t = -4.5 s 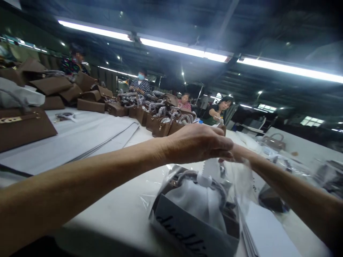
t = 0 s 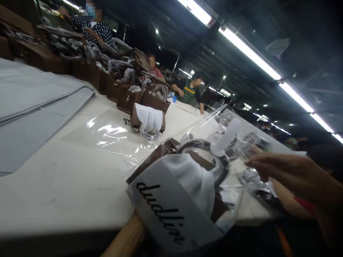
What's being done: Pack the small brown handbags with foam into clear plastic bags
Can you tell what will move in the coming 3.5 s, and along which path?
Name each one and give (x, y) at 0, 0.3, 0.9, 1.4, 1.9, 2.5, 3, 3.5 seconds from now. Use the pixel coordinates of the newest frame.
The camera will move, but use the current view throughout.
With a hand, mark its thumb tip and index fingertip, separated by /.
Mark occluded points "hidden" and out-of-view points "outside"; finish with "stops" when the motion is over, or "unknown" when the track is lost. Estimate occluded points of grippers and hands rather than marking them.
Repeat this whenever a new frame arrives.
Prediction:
brown handbag packed in clear dudlin bag: hidden (168, 175) (178, 178) (168, 175) (169, 172) (170, 178) (168, 175) (166, 177)
right hand: (260, 166)/(253, 165) (232, 140)/(226, 139) (202, 115)/(197, 120) (210, 118)/(200, 114) (219, 163)/(218, 142) (169, 155)/(172, 157) (181, 136)/(184, 140) (181, 138)/(183, 141)

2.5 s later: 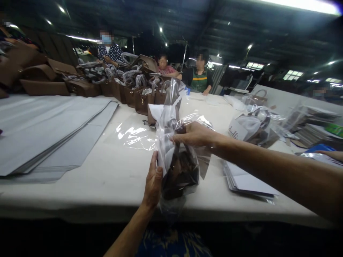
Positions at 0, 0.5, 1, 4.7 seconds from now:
brown handbag packed in clear dudlin bag: (178, 161) (182, 157) (185, 159) hidden
left hand: (159, 165)/(156, 152) (160, 205)/(158, 197) (156, 201)/(157, 201) (177, 179)/(176, 174)
right hand: (171, 139)/(175, 141) (183, 121)/(187, 125) (184, 123)/(187, 126) (205, 127)/(203, 122)

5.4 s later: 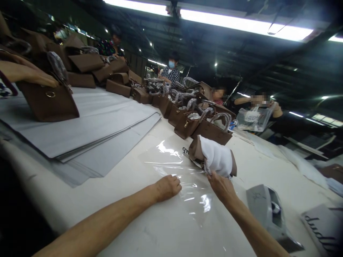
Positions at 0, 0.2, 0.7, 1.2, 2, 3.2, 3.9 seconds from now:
clear plastic bag with logo: (180, 178) (179, 192) (166, 199) (184, 213) (195, 219) (191, 222) (188, 220)
small brown handbag with white foam: (213, 157) (223, 162) (226, 160) stops
left hand: (176, 188)/(176, 191) (181, 219)/(180, 220) (174, 249)/(179, 256) outside outside outside outside
right hand: (208, 175)/(212, 177) (220, 179)/(224, 181) (229, 225)/(228, 210) outside outside outside outside

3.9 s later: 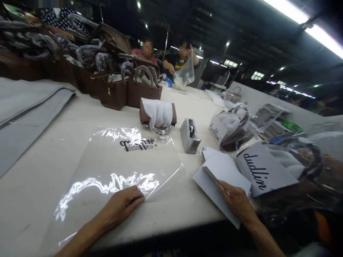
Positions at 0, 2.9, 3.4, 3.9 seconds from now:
clear plastic bag with logo: (115, 175) (122, 165) (134, 171) (138, 171)
white and beige cardboard insert: (221, 189) hidden hidden (163, 237)
left hand: (143, 197)/(142, 204) (123, 199)/(125, 200) (134, 206)/(134, 198) (133, 190)/(131, 194)

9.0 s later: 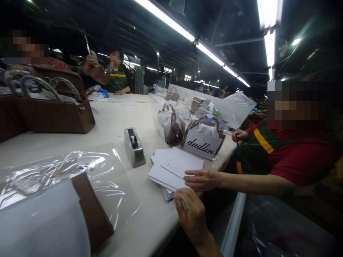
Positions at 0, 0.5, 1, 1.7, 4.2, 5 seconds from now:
white card with handwriting: (181, 166) (181, 166) (183, 177) (179, 193) (178, 184) (176, 185)
dark pen: hidden hidden hidden hidden (202, 194) (220, 196)
right hand: (178, 201)/(174, 198) (204, 187)/(196, 176) (192, 198)/(186, 192) (205, 206)/(204, 196) (195, 187)/(198, 182) (211, 181)/(214, 180)

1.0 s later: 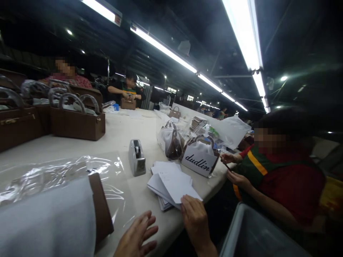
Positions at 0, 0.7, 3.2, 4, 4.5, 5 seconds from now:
white card with handwriting: (180, 186) (175, 201) (175, 193) stops
dark pen: hidden hidden (196, 204) (211, 206) (215, 206) (208, 207)
right hand: (186, 204)/(181, 199) (197, 214)/(197, 205) (190, 196)/(193, 193) (204, 191)/(207, 191) (208, 191)/(209, 192) (201, 192)/(201, 193)

